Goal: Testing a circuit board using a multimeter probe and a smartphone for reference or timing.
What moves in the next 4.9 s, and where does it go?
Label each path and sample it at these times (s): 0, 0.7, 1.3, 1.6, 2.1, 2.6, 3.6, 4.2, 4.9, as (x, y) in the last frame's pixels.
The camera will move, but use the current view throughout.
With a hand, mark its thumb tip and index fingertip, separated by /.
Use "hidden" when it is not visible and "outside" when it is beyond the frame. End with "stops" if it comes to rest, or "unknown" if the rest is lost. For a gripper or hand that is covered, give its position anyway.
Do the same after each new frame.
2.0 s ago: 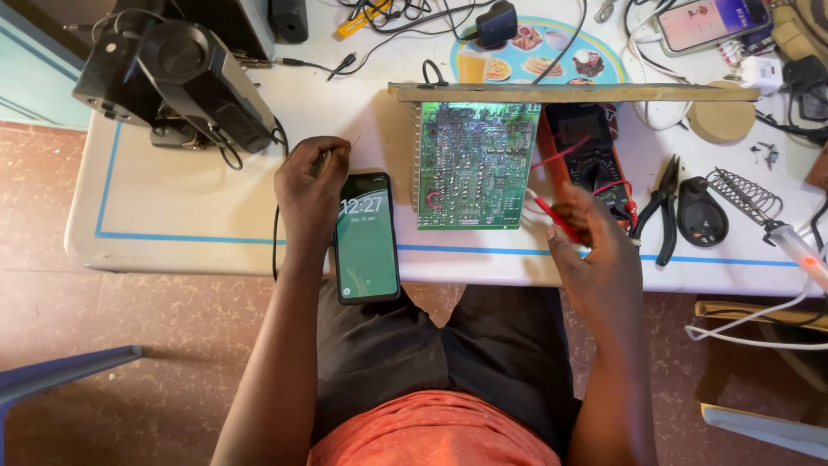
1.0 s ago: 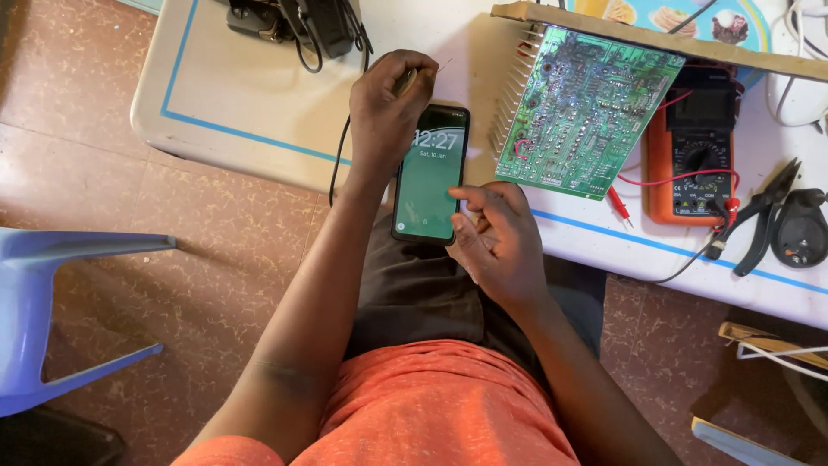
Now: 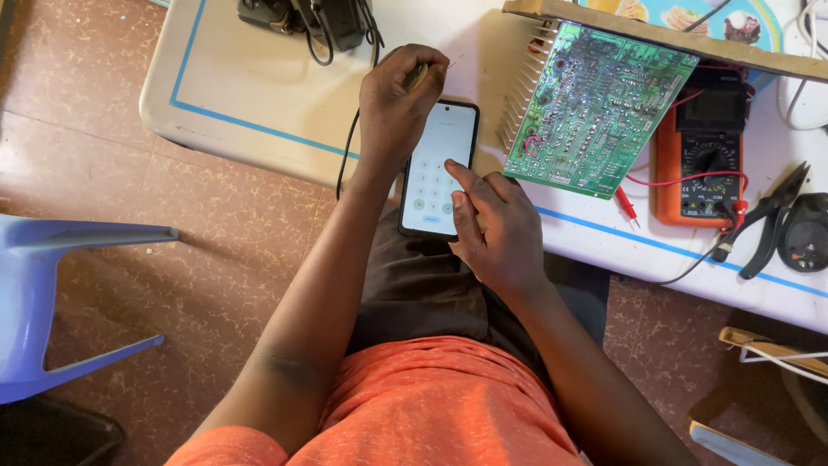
right hand: (458, 197)/(451, 164) (439, 207)/(424, 187) (475, 191)/(458, 182) (476, 189)/(462, 175) (464, 199)/(448, 182) (454, 213)/(438, 205) (472, 207)/(453, 204) (484, 205)/(467, 210) (477, 206)/(456, 191)

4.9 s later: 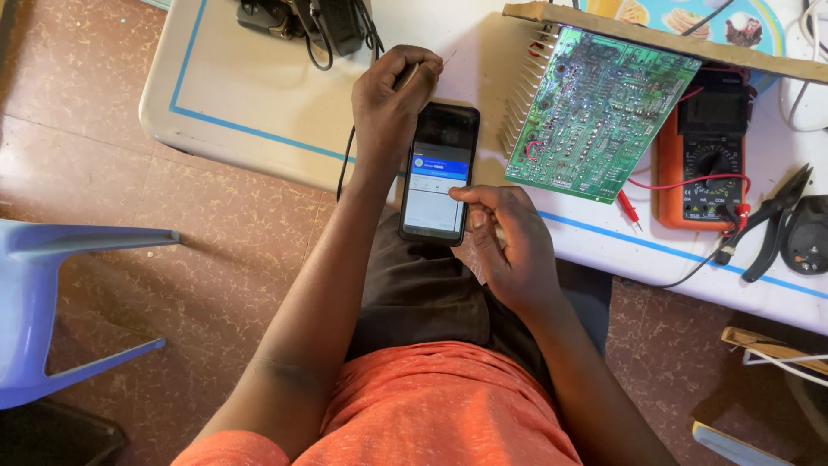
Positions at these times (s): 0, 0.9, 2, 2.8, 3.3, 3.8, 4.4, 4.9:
small spool of solder wire: (408, 78) (403, 77) (387, 74) (390, 76) (395, 76) stops
left hand: (432, 67)/(442, 71) (427, 69)/(438, 71) (411, 61)/(422, 68) (419, 65)/(427, 68) (420, 69)/(432, 68) stops
right hand: (478, 214)/(456, 198) (449, 199)/(430, 174) (444, 182)/(422, 146) (468, 223)/(451, 213) (450, 242)/(434, 238) (456, 237)/(441, 232) (458, 232)/(444, 228) (459, 231)/(444, 227)

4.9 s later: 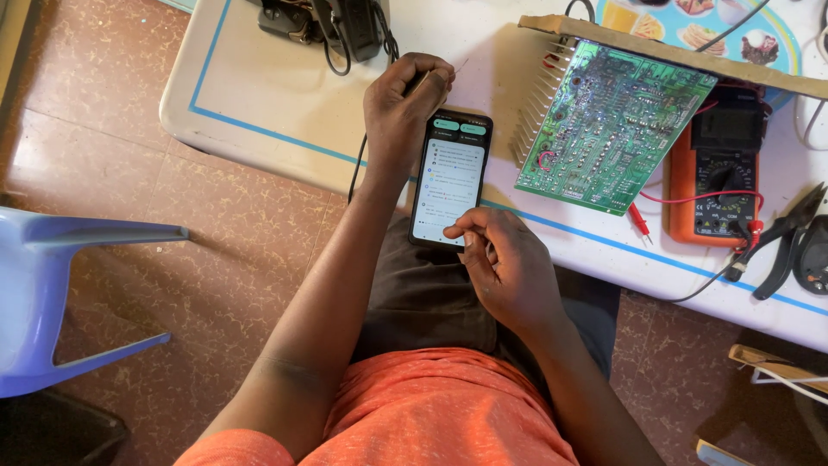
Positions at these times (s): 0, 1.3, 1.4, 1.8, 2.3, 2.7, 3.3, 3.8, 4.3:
right hand: (471, 237)/(456, 233) (469, 232)/(461, 230) (471, 231)/(462, 230) (483, 226)/(472, 213) (465, 213)/(447, 188) (469, 212)/(444, 189) (547, 229)/(525, 235) (552, 227)/(527, 228) (685, 230)/(661, 227)

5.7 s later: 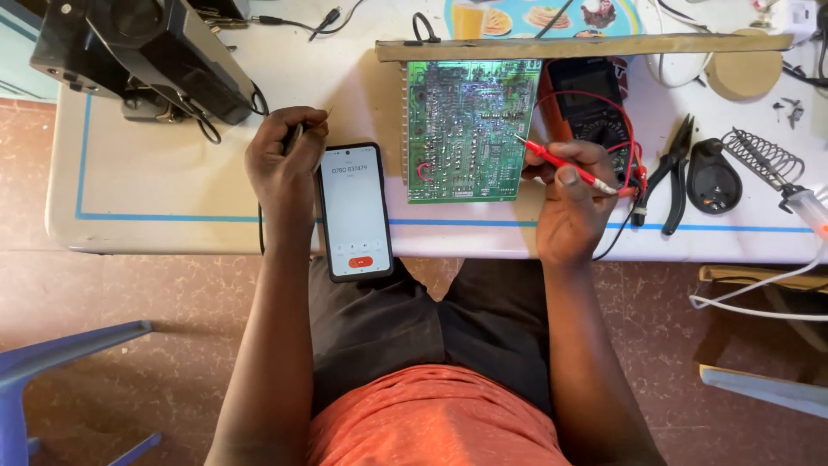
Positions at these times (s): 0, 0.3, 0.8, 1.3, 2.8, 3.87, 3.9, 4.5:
red multimeter probe: (567, 166) (563, 163) (571, 170) (389, 246) (528, 228) (527, 227) (527, 227) (554, 208)
left hand: (318, 134)/(322, 117) (319, 134)/(324, 117) (313, 136)/(322, 124) (314, 139)/(323, 131) (321, 138)/(331, 128) (321, 137)/(331, 127) (321, 137)/(330, 127) (314, 149)/(327, 138)
right hand: (565, 170)/(558, 149) (568, 164)/(557, 146) (577, 175)/(569, 161) (387, 275)/(358, 270) (536, 255)/(528, 257) (535, 254)/(530, 259) (535, 255)/(530, 259) (583, 191)/(525, 196)

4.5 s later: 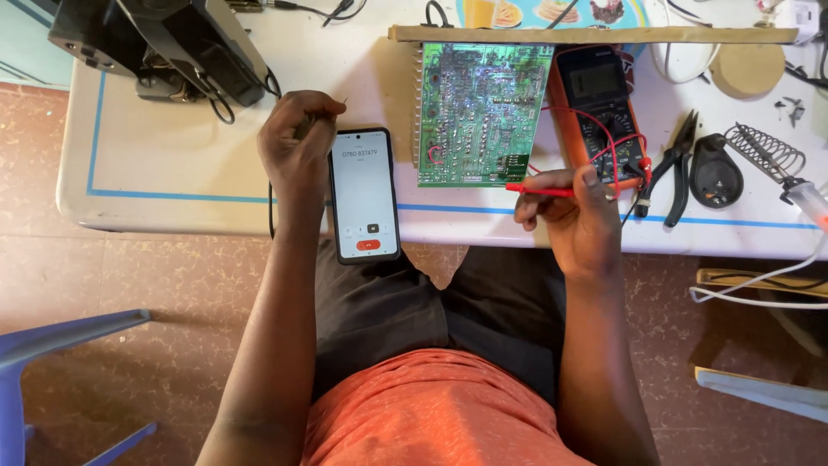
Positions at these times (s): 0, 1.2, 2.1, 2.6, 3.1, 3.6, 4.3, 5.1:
red multimeter probe: (559, 193) (566, 133) (575, 129) (571, 135) (572, 142) (574, 150) (574, 148) (580, 147)
right hand: (588, 175)/(530, 181) (544, 118)/(538, 112) (551, 118)/(546, 112) (549, 118)/(545, 111) (549, 127)/(544, 121) (551, 135)/(547, 128) (550, 135)/(544, 130) (560, 133)/(552, 132)

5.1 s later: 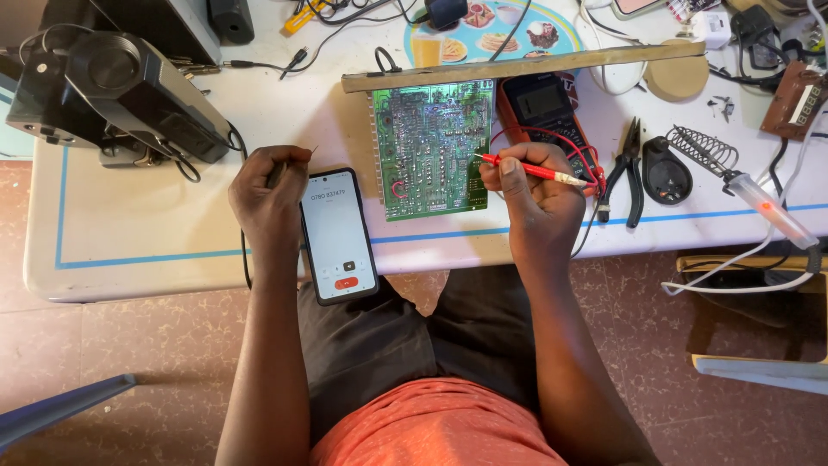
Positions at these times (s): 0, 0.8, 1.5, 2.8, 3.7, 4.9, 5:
red multimeter probe: (530, 170) (531, 168) (535, 167) (628, 220) (656, 176) stops
left hand: (298, 170)/(310, 159) (299, 171)/(311, 160) (300, 170)/(309, 159) (278, 159)/(279, 147) (294, 177)/(290, 157) stops
right hand: (510, 159)/(504, 158) (514, 155)/(508, 152) (514, 156)/(509, 156) (599, 221)/(602, 210) (658, 162)/(628, 164) (663, 163)/(646, 167) (658, 164)/(644, 167)

